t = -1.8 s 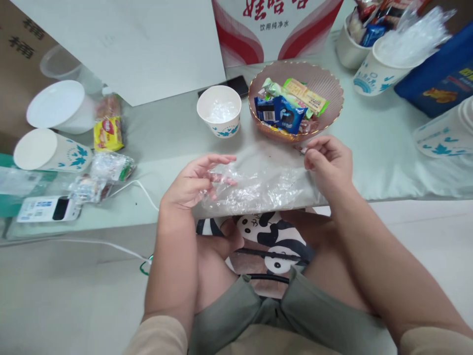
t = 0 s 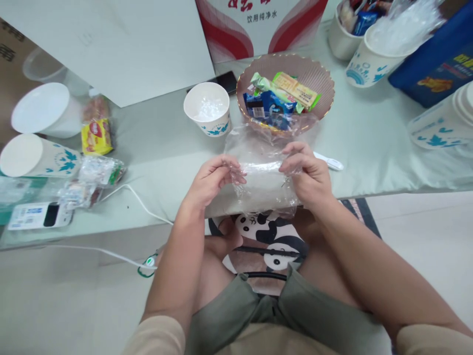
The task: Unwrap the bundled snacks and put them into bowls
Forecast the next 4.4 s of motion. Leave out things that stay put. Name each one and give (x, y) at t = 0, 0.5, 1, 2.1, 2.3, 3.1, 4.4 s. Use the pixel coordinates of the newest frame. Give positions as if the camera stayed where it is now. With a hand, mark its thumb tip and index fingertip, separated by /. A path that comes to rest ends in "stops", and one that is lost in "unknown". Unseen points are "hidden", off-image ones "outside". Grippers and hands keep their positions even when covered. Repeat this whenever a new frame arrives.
clear plastic wrap: (265, 170) (250, 185) (252, 172) (246, 169) (245, 175) (259, 157) (262, 169)
left hand: (235, 167)/(237, 167) (229, 148)/(234, 168) (234, 171)/(231, 153) (233, 168)/(236, 151) (233, 169)/(233, 157) (226, 159)/(224, 156) (218, 168)/(222, 173)
right hand: (284, 165)/(278, 174) (271, 184)/(260, 193) (275, 169)/(267, 152) (265, 168)/(260, 153) (263, 170)/(259, 156) (267, 160)/(278, 162) (258, 173)/(267, 175)

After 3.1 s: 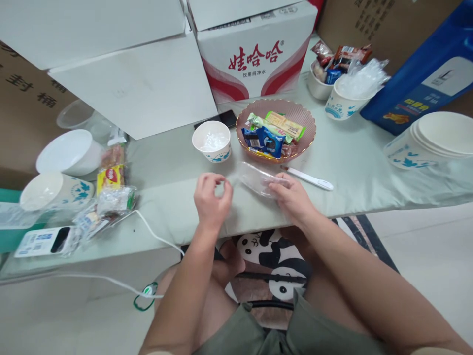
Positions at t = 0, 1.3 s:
clear plastic wrap: (258, 181) (261, 192)
left hand: (229, 184)/(227, 182) (222, 192)/(225, 196)
right hand: (265, 185)/(275, 185) (257, 196)/(266, 198)

